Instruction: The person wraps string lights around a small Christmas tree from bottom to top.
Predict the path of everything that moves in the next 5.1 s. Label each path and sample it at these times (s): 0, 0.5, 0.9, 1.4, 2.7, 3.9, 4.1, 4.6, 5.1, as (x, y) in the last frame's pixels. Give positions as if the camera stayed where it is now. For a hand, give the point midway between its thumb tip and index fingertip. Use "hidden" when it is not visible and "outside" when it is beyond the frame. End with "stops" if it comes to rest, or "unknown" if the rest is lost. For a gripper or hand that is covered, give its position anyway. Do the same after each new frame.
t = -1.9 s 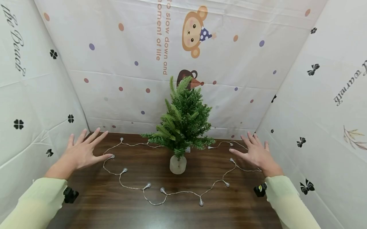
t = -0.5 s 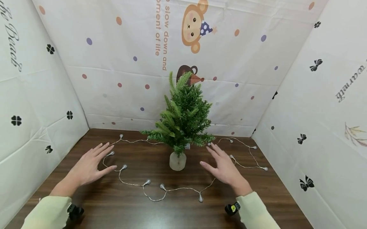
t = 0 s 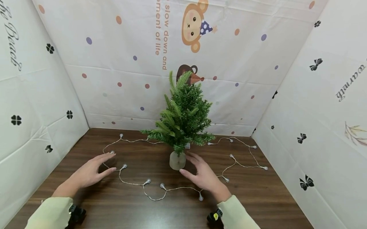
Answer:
string lights with clear globe bulbs: (148, 182) (148, 182) (148, 182) (148, 182) (131, 180) (165, 163) (174, 161) (188, 156) (196, 159)
left hand: (114, 163) (112, 166) (113, 171) (114, 172) (113, 170) (118, 154) (118, 150) (122, 139) (126, 130)
right hand: (184, 164) (160, 174) (142, 181) (129, 183) (134, 185) (179, 170) (189, 169) (208, 165) (219, 166)

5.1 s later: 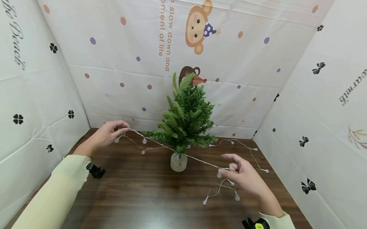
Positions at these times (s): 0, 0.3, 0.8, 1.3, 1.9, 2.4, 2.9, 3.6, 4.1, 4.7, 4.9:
string lights with clear globe bulbs: (201, 161) (205, 162) (213, 161) (213, 166) (209, 171) (201, 184) (221, 158) (232, 154) (245, 140) (245, 149) (248, 144)
left hand: (128, 131) (130, 131) (131, 127) (131, 125) (128, 128) (124, 135) (137, 116) (153, 128) (160, 135) (156, 141) (159, 142)
right hand: (221, 167) (235, 176) (252, 176) (253, 184) (246, 191) (232, 195) (266, 175) (310, 151) (333, 135) (329, 142) (333, 138)

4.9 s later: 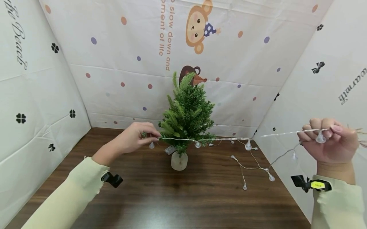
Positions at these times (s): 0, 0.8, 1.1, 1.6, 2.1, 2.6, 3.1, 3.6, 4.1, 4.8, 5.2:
string lights with clear globe bulbs: (248, 143) (247, 128) (232, 123) (227, 126) (236, 141) (235, 141) (235, 141) (236, 131) (233, 142) (202, 150) (202, 150)
left hand: (160, 141) (168, 141) (170, 142) (210, 143) (242, 104) (242, 102) (239, 102) (238, 101) (237, 107) (186, 60) (167, 74)
right hand: (333, 136) (302, 98) (275, 90) (256, 93) (247, 101) (247, 110) (249, 132) (264, 137) (258, 98) (217, 81) (203, 77)

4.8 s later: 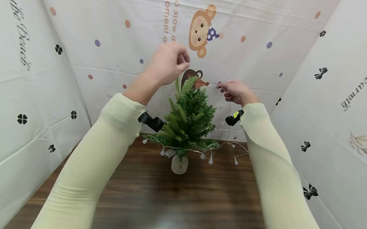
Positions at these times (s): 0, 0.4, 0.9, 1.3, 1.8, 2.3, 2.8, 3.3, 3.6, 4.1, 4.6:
left hand: (190, 63) (170, 77) (186, 81) (192, 80) (186, 78) (177, 80) (170, 81) (166, 81) (162, 84) (160, 86) (154, 102)
right hand: (219, 85) (205, 80) (196, 78) (194, 78) (202, 81) (219, 87) (231, 82) (220, 53) (214, 49) (206, 46) (213, 78)

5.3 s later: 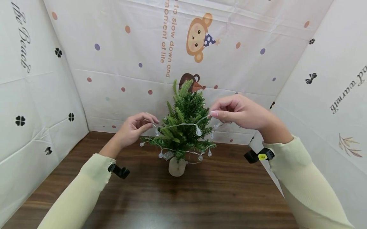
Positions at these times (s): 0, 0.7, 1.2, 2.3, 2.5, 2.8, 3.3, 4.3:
string lights with clear globe bulbs: (198, 130) (197, 130) (203, 134) (189, 134) (188, 137) (193, 139) (203, 140) (205, 135)
left hand: (153, 125) (151, 126) (152, 132) (174, 128) (174, 132) (179, 135) (186, 134) (185, 131)
right hand: (216, 117) (216, 121) (223, 129) (220, 132) (222, 135) (230, 134) (253, 140) (255, 124)

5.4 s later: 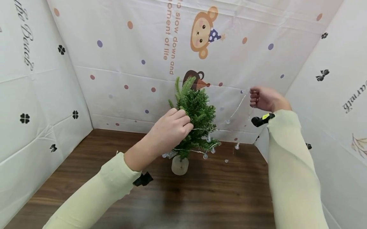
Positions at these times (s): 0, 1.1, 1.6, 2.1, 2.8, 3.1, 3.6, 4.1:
string lights with clear globe bulbs: (209, 137) (195, 132) stops
left hand: (190, 127) (181, 77) (191, 65) (195, 71) (189, 77) (186, 78) (178, 78) (173, 85)
right hand: (254, 90) (214, 67) (198, 66) (193, 67) (213, 79) (217, 78) (230, 71) (212, 45)

